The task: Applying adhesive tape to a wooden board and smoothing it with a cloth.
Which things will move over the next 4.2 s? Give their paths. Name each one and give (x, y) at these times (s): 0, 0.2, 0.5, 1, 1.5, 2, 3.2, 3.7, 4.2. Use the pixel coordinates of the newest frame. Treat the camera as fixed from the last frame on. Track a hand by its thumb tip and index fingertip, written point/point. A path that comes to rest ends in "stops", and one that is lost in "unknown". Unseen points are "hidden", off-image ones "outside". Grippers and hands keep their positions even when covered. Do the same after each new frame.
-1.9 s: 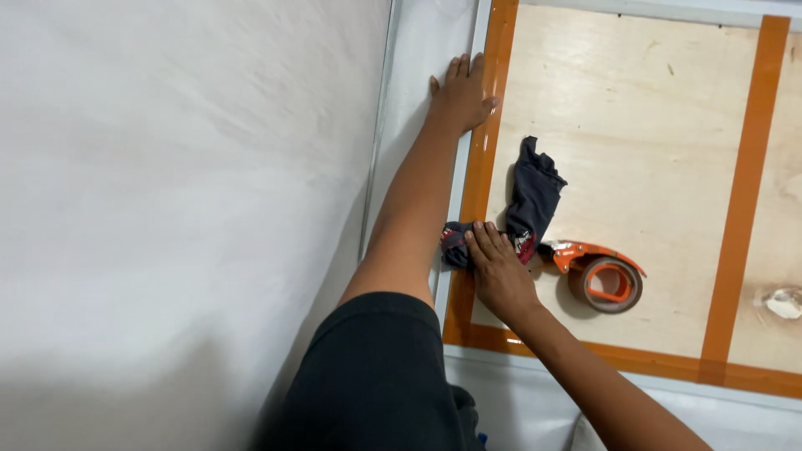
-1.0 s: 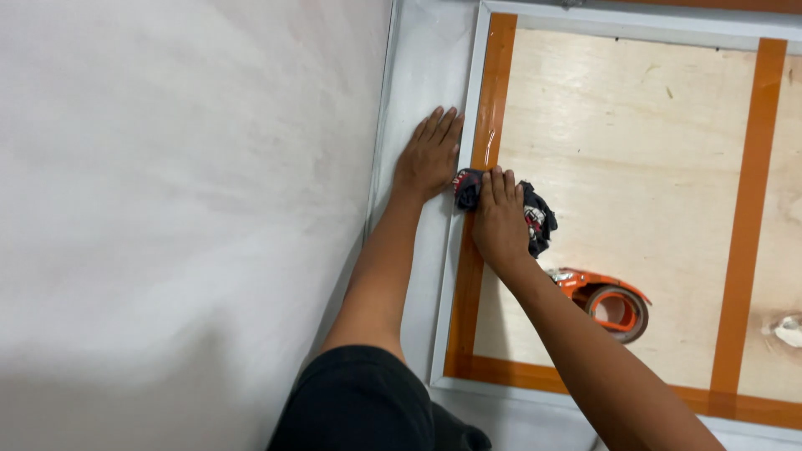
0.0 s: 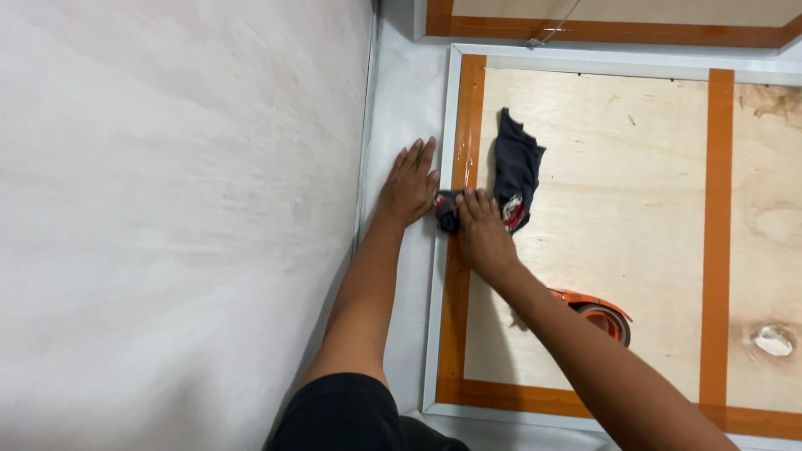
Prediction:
dark navy cloth with red print: (508, 185) (500, 261) (491, 333) (494, 159) (499, 110) (488, 331) (712, 366) (770, 359) (770, 359)
orange tape dispenser with brown tape: (597, 317) (597, 317) (597, 317) (597, 317) (597, 317) (597, 317) (592, 331) (731, 357) (726, 292)
left hand: (436, 171)/(433, 140) (449, 175)/(431, 143) (448, 186)/(431, 150) (436, 177)/(431, 150) (438, 176)/(429, 143) (467, 200)/(439, 157) (575, 321)/(563, 287) (714, 331)/(715, 321) (658, 229)/(668, 189)
right hand: (465, 232)/(460, 196) (461, 311)/(451, 272) (452, 392)/(440, 356) (459, 151)/(464, 123) (464, 98)/(465, 70) (450, 337)/(443, 298) (714, 381)/(712, 343) (693, 355)/(687, 293) (688, 305)/(688, 260)

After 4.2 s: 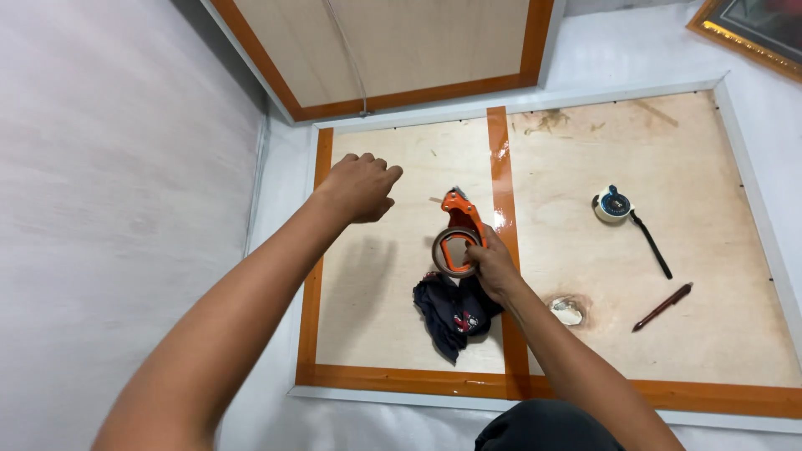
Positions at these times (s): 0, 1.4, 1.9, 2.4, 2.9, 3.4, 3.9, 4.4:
orange tape dispenser with brown tape: (460, 238) (757, 103) (697, 210) (706, 219) (747, 241) (751, 245) (754, 228) (755, 207)
left hand: (386, 203)/(386, 177) (597, 142)/(606, 157) (625, 135)/(606, 170) (668, 166)/(654, 201) (734, 181)/(712, 199) (728, 197)/(714, 196) (714, 170)/(700, 174) (682, 147)/(670, 131)
right hand: (470, 262)/(467, 229) (795, 142)/(799, 95) (710, 226)/(723, 202) (702, 244)/(723, 217) (725, 266)/(762, 238) (742, 265)/(781, 235) (743, 253)/(782, 216) (747, 227)/(789, 195)

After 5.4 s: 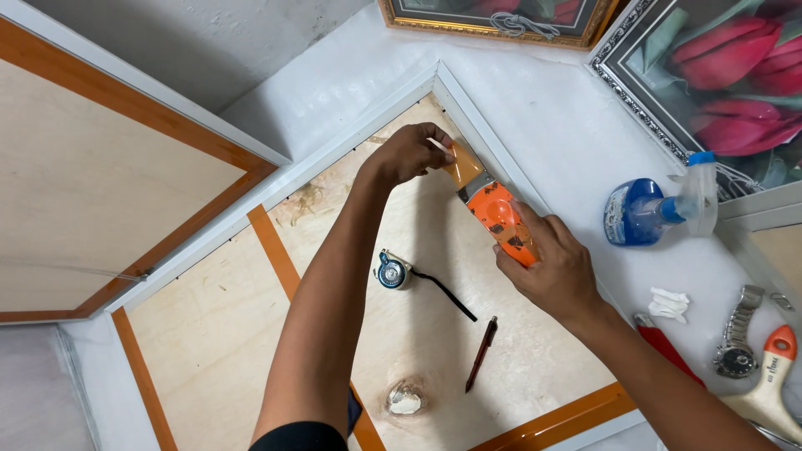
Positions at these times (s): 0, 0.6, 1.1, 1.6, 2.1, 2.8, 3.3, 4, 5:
orange tape dispenser with brown tape: (501, 219) (501, 205) (525, 215) (554, 251) (512, 214) (539, 233) (527, 227) stops
left hand: (452, 161)/(447, 150) (452, 151)/(447, 150) (432, 140)/(432, 158) (498, 188)/(512, 192) (462, 149)/(468, 155) (437, 79)/(432, 82) stops
right hand: (501, 248)/(515, 201) (499, 234)/(516, 187) (524, 245)/(540, 194) (560, 286)/(576, 226) (517, 247)/(530, 194) (542, 264)/(551, 219) (529, 255)/(540, 213) (520, 250)/(530, 209) (520, 252)/(530, 210)

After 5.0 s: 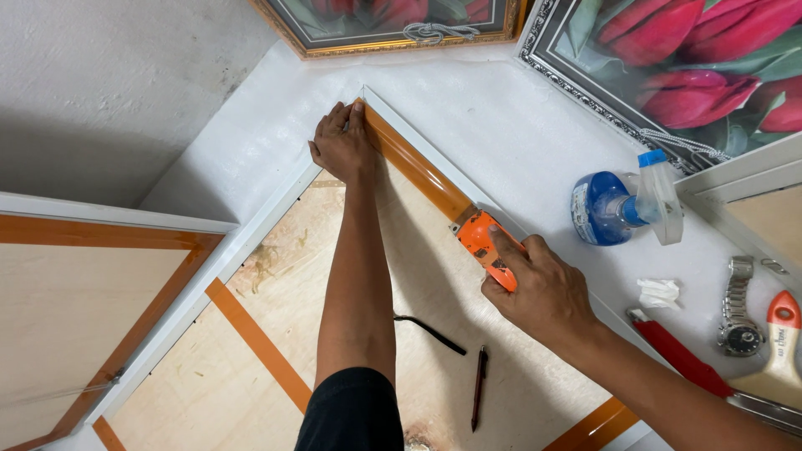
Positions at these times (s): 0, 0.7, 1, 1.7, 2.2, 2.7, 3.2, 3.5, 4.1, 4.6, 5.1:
orange tape dispenser with brown tape: (486, 247) (487, 247) (488, 247) (488, 245) (488, 246) (488, 241) (478, 231) (516, 265) outside outside outside
left hand: (357, 100)/(356, 104) (359, 102)/(356, 106) (334, 104)/(322, 112) (353, 94)/(336, 102) (383, 132)/(365, 96) (442, 215)/(453, 174) (465, 271)/(473, 193) (465, 266)/(472, 188) (470, 259)/(473, 187) stops
right hand: (492, 275)/(490, 229) (493, 274)/(492, 229) (495, 274)/(493, 231) (498, 272)/(490, 232) (494, 279)/(498, 231) (496, 272)/(493, 232) (482, 262)/(478, 233) (527, 298)/(518, 249) outside outside outside/(697, 442)

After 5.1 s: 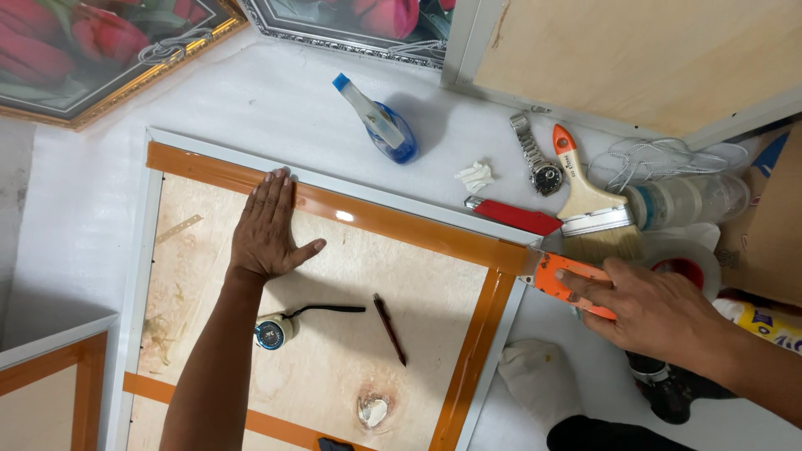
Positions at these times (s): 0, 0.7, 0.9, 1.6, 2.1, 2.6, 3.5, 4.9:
orange tape dispenser with brown tape: (573, 283) (565, 277) (564, 278) (560, 276) (559, 271) (558, 271) (534, 251) (529, 167)
left hand: (323, 239)/(290, 178) (323, 240)/(291, 178) (323, 239)/(291, 177) (390, 251)/(335, 188) (522, 298)/(527, 249) (523, 296)/(531, 250) (523, 301)/(521, 243) (494, 253)/(451, 216)
right hand: (590, 314)/(566, 278) (585, 309)/(562, 274) (585, 307)/(562, 271) (577, 306)/(556, 271) (575, 302)/(557, 269) (576, 304)/(557, 268) (538, 282)/(545, 271) (539, 165)/(534, 134)

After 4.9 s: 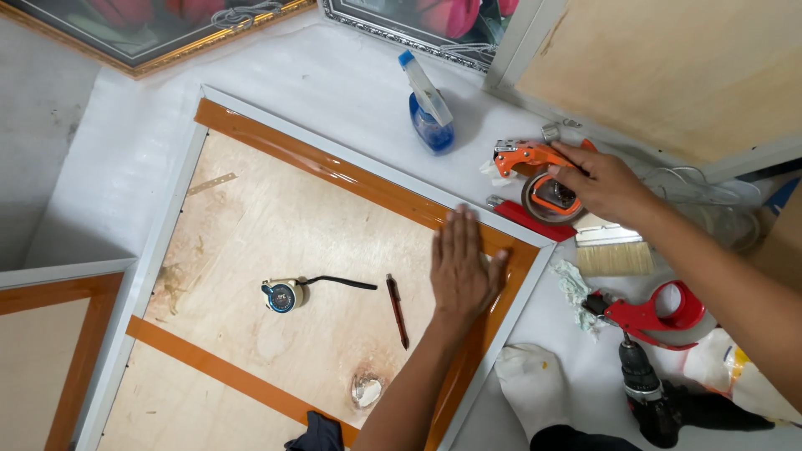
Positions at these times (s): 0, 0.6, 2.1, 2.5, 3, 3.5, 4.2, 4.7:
dark navy cloth with red print: (317, 433) (317, 433) (445, 282) (471, 172) (341, 108) (258, 86) (264, 73) (260, 73)
orange tape dispenser with brown tape: (546, 179) (542, 131) stops
left hand: (506, 249)/(468, 212) (291, 123)/(242, 125) (344, 447)/(330, 409) (253, 288)/(204, 266) (247, 221)/(147, 186) (264, 228)/(162, 181) stops
right hand: (557, 174)/(555, 148) (478, 260)/(465, 222) (412, 363)/(395, 337) (446, 262)/(442, 235) (308, 193)/(290, 163) (216, 155)/(208, 137) (209, 134)/(190, 119) (200, 141)/(194, 121)

